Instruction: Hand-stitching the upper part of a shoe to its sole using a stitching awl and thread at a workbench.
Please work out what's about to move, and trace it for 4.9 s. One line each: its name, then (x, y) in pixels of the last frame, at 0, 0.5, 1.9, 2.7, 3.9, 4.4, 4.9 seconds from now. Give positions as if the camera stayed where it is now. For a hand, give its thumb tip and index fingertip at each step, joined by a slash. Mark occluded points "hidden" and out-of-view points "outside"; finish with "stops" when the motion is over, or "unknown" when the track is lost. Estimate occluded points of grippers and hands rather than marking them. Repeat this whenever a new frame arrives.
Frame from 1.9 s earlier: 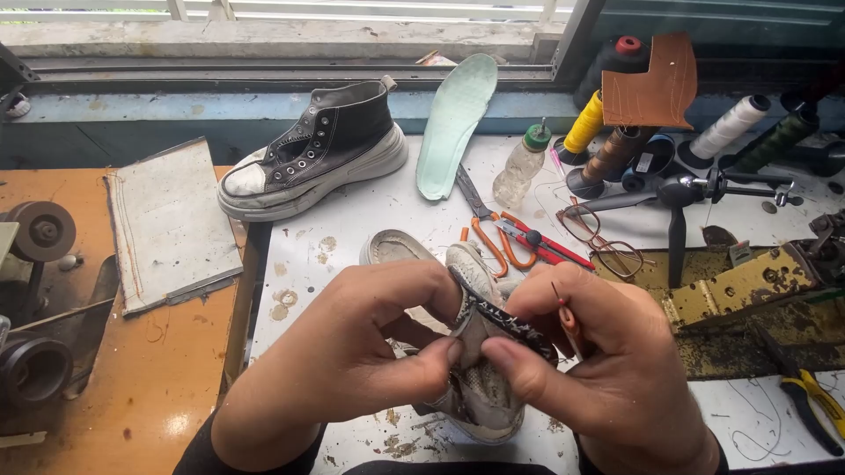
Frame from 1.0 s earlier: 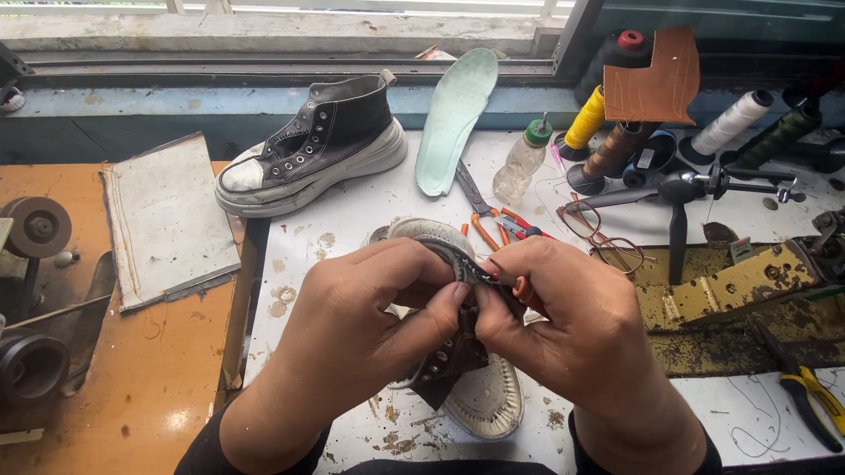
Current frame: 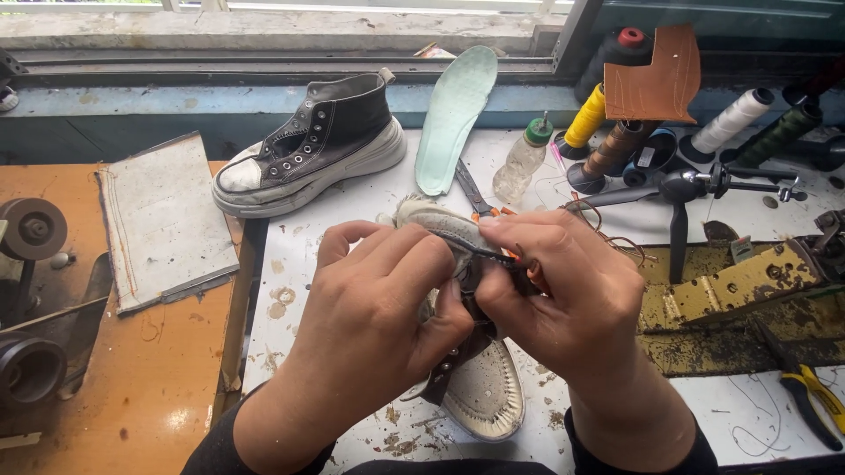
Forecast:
black canvas shoe upper with white lining: (465, 297) (464, 305) (463, 347) (457, 335) (451, 381) (445, 379) (440, 383)
orange-handled stitching awl: (531, 270) (557, 280) (515, 376) (476, 379) (517, 378) (461, 375) (456, 373)
left hand: (448, 276)/(433, 296) (458, 264)/(449, 258) (418, 338)/(418, 345) (447, 379)/(421, 355) (411, 371)/(405, 386) (402, 356)/(401, 370) (398, 356)/(396, 372)
right hand: (498, 247)/(490, 233) (487, 276)/(503, 255) (468, 378)/(486, 326) (456, 372)/(463, 343) (528, 396)/(503, 365) (471, 384)/(464, 362) (480, 375)/(462, 365)

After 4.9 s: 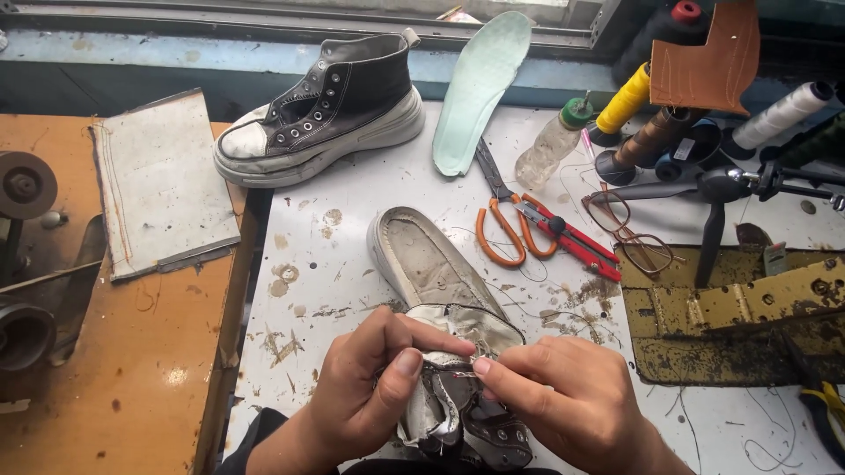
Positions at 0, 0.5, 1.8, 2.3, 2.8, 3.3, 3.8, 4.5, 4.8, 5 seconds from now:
black canvas shoe upper with white lining: (456, 385) (460, 390) (467, 390) (463, 387) (461, 379) (465, 380) (467, 379) (466, 389) (465, 382) (471, 364)
orange-handled stitching awl: (473, 375) (469, 380) (501, 345) (506, 351) (524, 363) (477, 357) (478, 362) (522, 368) (541, 371) (514, 393)
left hand: (412, 354)/(407, 370) (422, 365)/(417, 380) (450, 373)/(448, 374) (450, 355)/(435, 370) (433, 351)/(421, 367) (428, 358)/(428, 368) (427, 356)/(432, 362) (431, 358)/(455, 365) (416, 347)/(413, 366) (448, 396)/(439, 390)
right hand: (499, 378)/(481, 368) (497, 386)/(484, 376) (473, 371)/(496, 370) (465, 371)/(507, 376) (472, 395)/(522, 394) (513, 349)/(487, 349) (523, 360)/(486, 358) (510, 387)/(500, 368) (518, 397)/(513, 371) (472, 398)/(496, 390)

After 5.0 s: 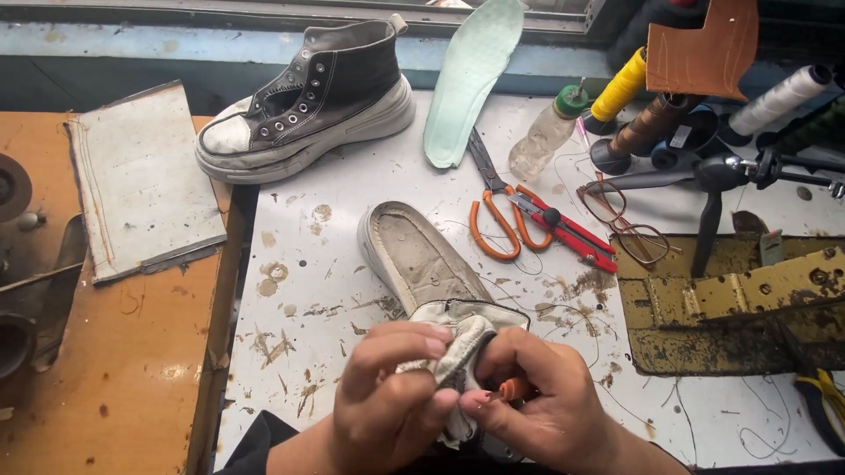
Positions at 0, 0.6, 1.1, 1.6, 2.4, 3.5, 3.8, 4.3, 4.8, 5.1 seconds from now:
black canvas shoe upper with white lining: (465, 363) (469, 361) (461, 382) (459, 379) (456, 380) (447, 389) (457, 387) (444, 393) (451, 390) (459, 390)
orange-handled stitching awl: (510, 391) (487, 382) (519, 396) (475, 383) (470, 381) (473, 372) (477, 370) (469, 353) (474, 356) (482, 354)
left hand: (441, 398)/(432, 391) (461, 383)/(448, 373) (436, 367)/(461, 356) (411, 377)/(413, 390) (412, 380)/(415, 389) (408, 372)/(425, 383) (418, 367)/(427, 393) (405, 340)/(421, 364) (415, 358)/(447, 365) (424, 354)/(444, 365)
right hand: (467, 397)/(491, 388) (478, 379)/(494, 381) (484, 406)/(500, 407) (494, 383)/(485, 362) (486, 376)/(482, 364) (477, 381)/(481, 367) (480, 378)/(485, 361) (480, 364)/(478, 352) (481, 365)/(483, 354) (483, 366)/(489, 350)

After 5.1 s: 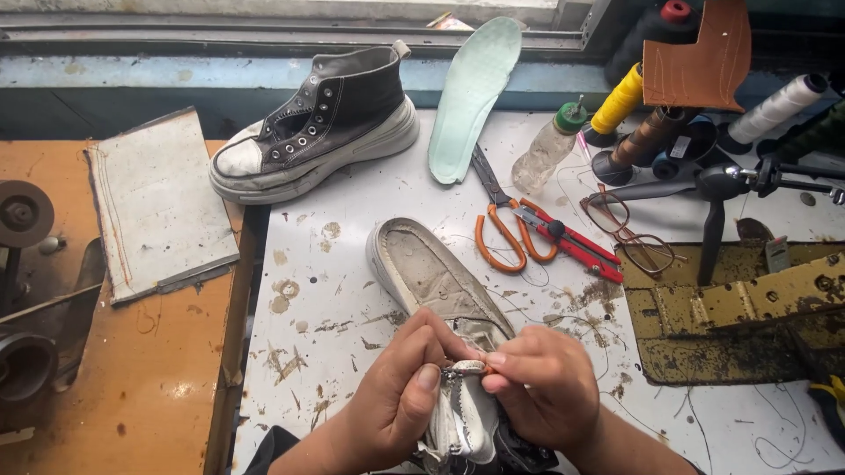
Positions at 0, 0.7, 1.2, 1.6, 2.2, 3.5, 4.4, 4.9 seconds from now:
black canvas shoe upper with white lining: (467, 406) (485, 416) (475, 395) (472, 399) (471, 389) (473, 396) (467, 392) (462, 399)
orange-handled stitching awl: (488, 369) (508, 354) (519, 378) (521, 389) (519, 408) (483, 384) (469, 382) (482, 364)
left hand: (432, 371)/(452, 381) (464, 369)/(487, 371) (452, 384)/(451, 381) (433, 359)/(479, 345) (466, 387)/(443, 373) (441, 366)/(447, 376) (439, 368)/(446, 375) (421, 376)/(443, 362)
right hand: (490, 382)/(495, 366) (524, 364)/(520, 352) (476, 396)/(508, 390) (480, 400)/(520, 407) (480, 389)/(517, 403) (500, 383)/(493, 370) (484, 381)/(479, 369) (494, 381)/(494, 364)

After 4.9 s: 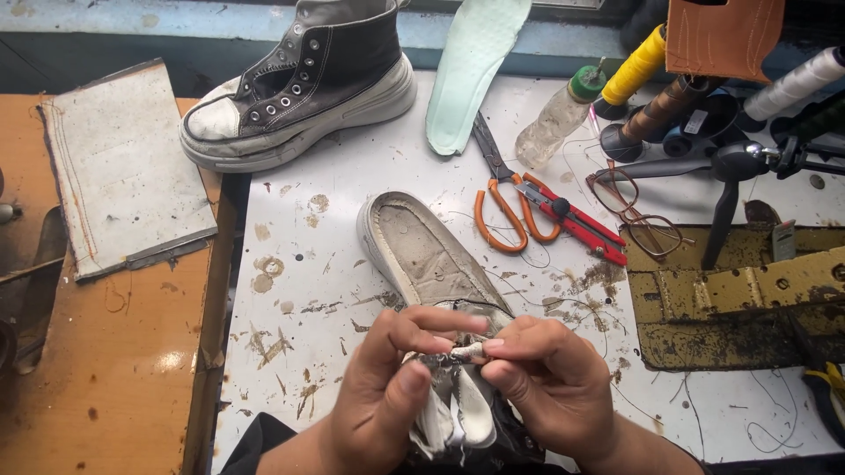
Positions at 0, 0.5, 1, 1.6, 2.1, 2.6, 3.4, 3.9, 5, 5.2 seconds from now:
black canvas shoe upper with white lining: (462, 393) (467, 393) (478, 381) (476, 369) (468, 369) (470, 378) (468, 399) (468, 396) (456, 401) (457, 403)
orange-handled stitching awl: (483, 352) (488, 373) (526, 372) (505, 393) (500, 403) (519, 434) (483, 378) (482, 383) (474, 370) (472, 366)
left hand: (419, 372)/(442, 355) (431, 374)/(451, 374) (435, 368)/(450, 340) (465, 377)/(449, 363) (462, 388)/(424, 378) (454, 389)/(417, 401) (426, 374)/(471, 369) (425, 380)/(425, 397) (409, 368)/(418, 387) (405, 354)/(450, 361)
right hand: (495, 371)/(496, 353) (487, 385)/(502, 369) (496, 396)/(503, 380) (475, 383)/(505, 394) (474, 387)/(499, 395) (486, 414)/(518, 421) (502, 371)/(491, 363) (497, 380)/(493, 367) (483, 381)/(474, 361) (478, 377)/(481, 360)

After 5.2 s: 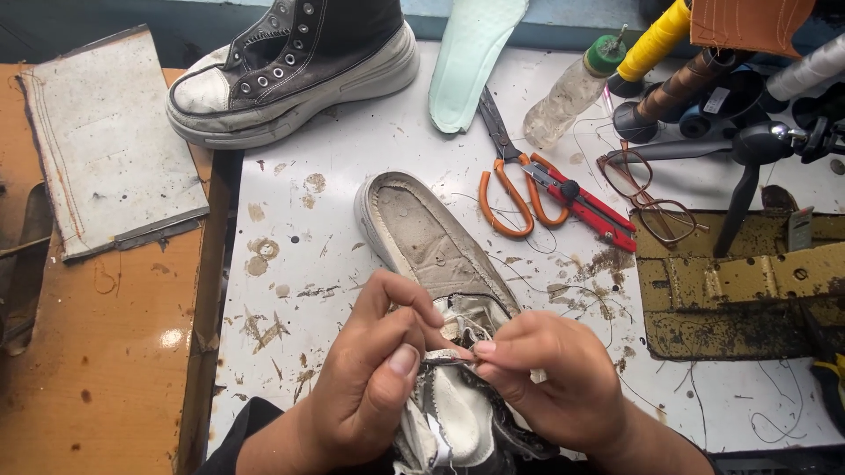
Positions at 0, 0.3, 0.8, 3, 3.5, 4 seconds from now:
black canvas shoe upper with white lining: (459, 400) (466, 402) (460, 408) outside outside outside
orange-handled stitching awl: (475, 360) (474, 378) (472, 386) hidden hidden hidden
left hand: (405, 350)/(453, 355) (424, 364)/(442, 382) (428, 357)/(443, 394) (419, 429)/(426, 428) outside/(401, 463) outside
right hand: (481, 371)/(485, 354) (497, 373)/(492, 371) (470, 390)/(490, 377) unknown

